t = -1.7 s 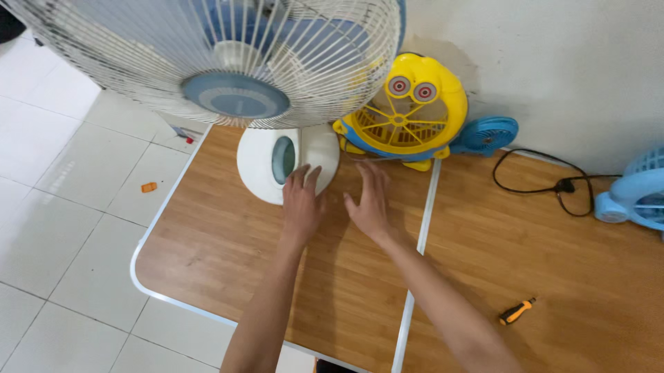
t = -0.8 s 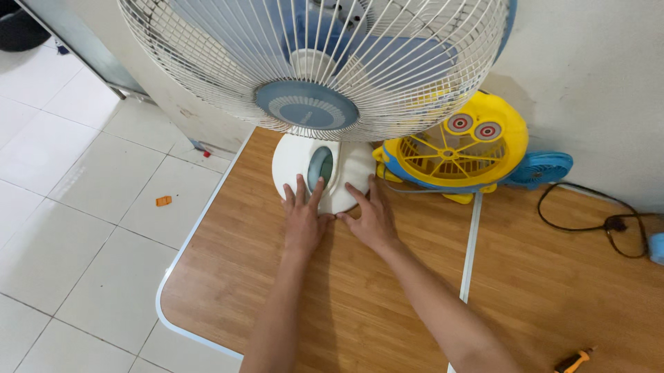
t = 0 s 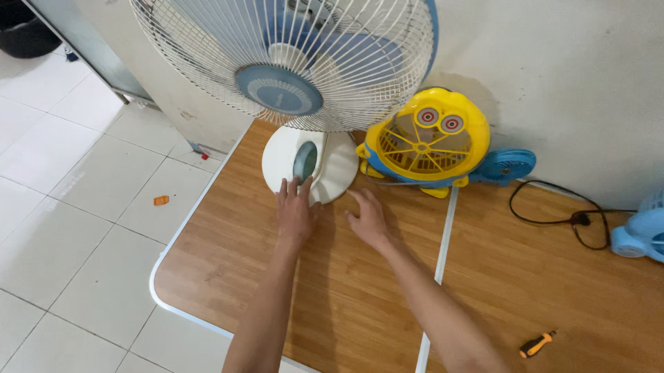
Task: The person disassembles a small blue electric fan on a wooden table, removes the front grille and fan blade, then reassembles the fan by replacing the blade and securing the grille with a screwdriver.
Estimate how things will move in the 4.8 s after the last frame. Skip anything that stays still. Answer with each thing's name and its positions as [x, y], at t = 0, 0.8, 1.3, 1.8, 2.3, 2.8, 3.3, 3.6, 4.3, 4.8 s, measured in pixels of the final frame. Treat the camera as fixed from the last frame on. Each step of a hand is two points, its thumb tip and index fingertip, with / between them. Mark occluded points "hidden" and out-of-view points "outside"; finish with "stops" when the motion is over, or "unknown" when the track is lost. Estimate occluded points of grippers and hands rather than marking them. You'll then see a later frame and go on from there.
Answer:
small blue electric fan: [504, 166] [504, 166] [504, 166] [504, 166] [517, 187] [531, 215] [525, 257] [509, 265] [473, 283] [473, 300]
left hand: [318, 205]/[310, 175] [518, 229]/[527, 213] [533, 203]/[538, 172] [519, 192]/[514, 153] [521, 184]/[521, 159] [542, 221]/[544, 193] [535, 272]/[539, 244] [520, 286]/[522, 258] [494, 316]/[507, 295] [489, 344]/[510, 311]
right hand: [345, 210]/[348, 187] [535, 235]/[533, 224] [556, 207]/[577, 183] [539, 189]/[558, 162] [540, 187]/[547, 176] [575, 216]/[571, 206] [578, 263]/[579, 255] [565, 274]/[559, 262] [511, 286]/[507, 274] [510, 298]/[510, 287]

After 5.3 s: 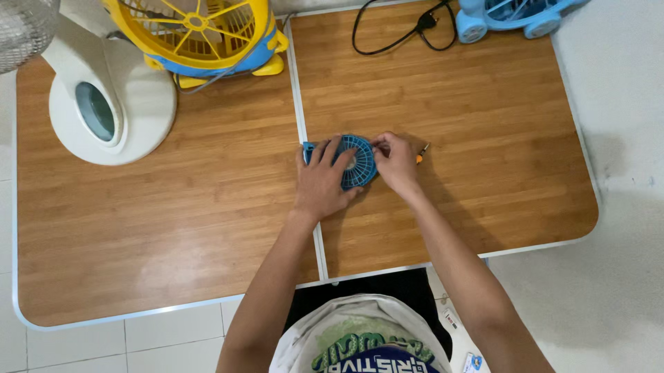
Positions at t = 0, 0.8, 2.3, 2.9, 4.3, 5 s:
small blue electric fan: [348, 162] [358, 155] [357, 150] [354, 151] stops
orange and black screwdriver: [421, 155] [411, 170] [391, 124] [391, 124] [381, 124] [378, 129]
left hand: [359, 192]/[353, 150] [369, 182]/[364, 139] [369, 141]/[376, 124] [369, 141]/[377, 125] [382, 123]/[390, 113] [387, 136]/[381, 119]
right hand: [376, 150]/[373, 144] [422, 175]/[412, 162] [392, 131]/[387, 122] [392, 131]/[387, 122] [385, 136]/[375, 124] [381, 137]/[377, 127]

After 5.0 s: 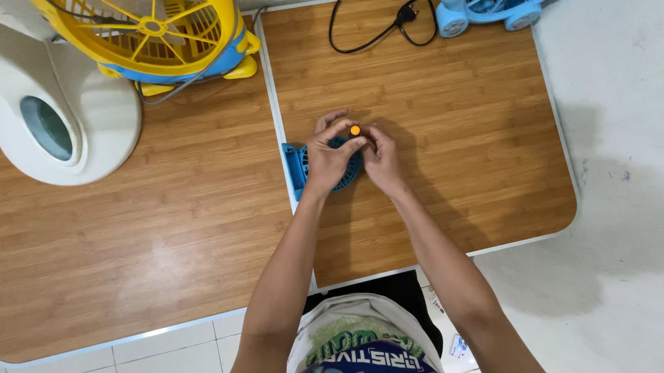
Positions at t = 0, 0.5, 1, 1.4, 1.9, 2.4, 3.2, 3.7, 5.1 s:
left hand: [365, 141]/[358, 123] [357, 135]/[364, 121] [364, 141]/[363, 123] [361, 139]/[360, 116] [366, 142]/[356, 117] [363, 142]/[355, 125] [362, 138]/[357, 121] [355, 133]/[354, 110] [361, 138]/[355, 119]

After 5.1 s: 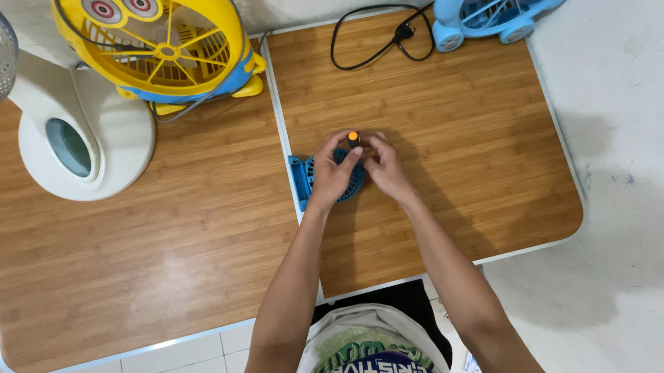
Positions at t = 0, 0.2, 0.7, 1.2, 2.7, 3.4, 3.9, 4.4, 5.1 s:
small blue electric fan: [331, 176] [332, 174] [333, 174] [334, 175] [320, 176] [317, 175] [324, 185] stops
orange and black screwdriver: [353, 140] [349, 145] [345, 145] [345, 144] [295, 189] [255, 166] [278, 167] stops
left hand: [361, 149]/[355, 131] [365, 149]/[351, 139] [362, 148]/[348, 138] [362, 147]/[349, 136] [301, 189]/[293, 183] [266, 167]/[257, 151] [281, 172]/[279, 151] [282, 172]/[284, 150] [294, 174]/[281, 166]
right hand: [362, 155]/[354, 140] [365, 155]/[364, 146] [368, 154]/[365, 148] [389, 148]/[387, 144] [316, 177]/[332, 151] [312, 205]/[311, 157] [306, 192]/[302, 168] [307, 192]/[300, 174] [301, 190]/[301, 170]

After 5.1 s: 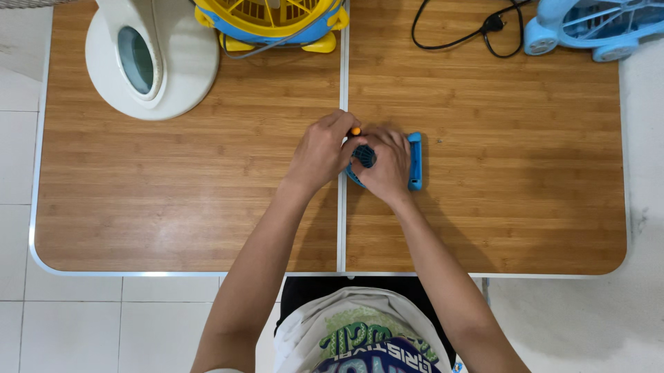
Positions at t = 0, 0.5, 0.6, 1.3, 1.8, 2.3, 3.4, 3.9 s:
left hand: [364, 141]/[354, 129] [369, 141]/[350, 130] [367, 137]/[357, 127] [351, 140]/[360, 122] [369, 134]/[348, 127] [356, 126]/[361, 106] [355, 129]/[353, 120] [359, 118]/[360, 104]
right hand: [355, 160]/[360, 140] [354, 151]/[360, 137] [353, 148]/[359, 137] [355, 146]/[358, 142] [352, 148]/[358, 131] [355, 142]/[354, 135] [348, 147]/[356, 128] [354, 142]/[355, 132]

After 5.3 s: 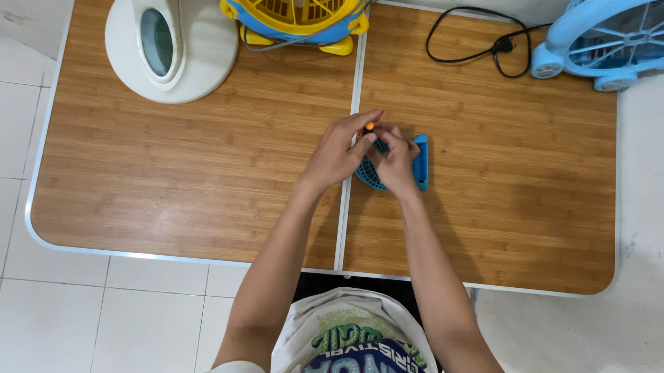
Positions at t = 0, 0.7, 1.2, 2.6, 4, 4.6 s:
small blue electric fan: [386, 163] [386, 163] [385, 163] [396, 165] [410, 160] [387, 160]
orange and black screwdriver: [368, 128] [368, 127] [366, 127] [380, 125] [388, 113] [327, 138]
left hand: [376, 135]/[381, 108] [366, 135]/[376, 113] [365, 136]/[370, 113] [378, 128]/[377, 108] [388, 122]/[387, 107] [311, 152]/[324, 129]
right hand: [363, 147]/[363, 135] [366, 145]/[364, 134] [361, 145]/[363, 136] [434, 130]/[435, 127] [415, 167]/[434, 137] [379, 196]/[360, 142]

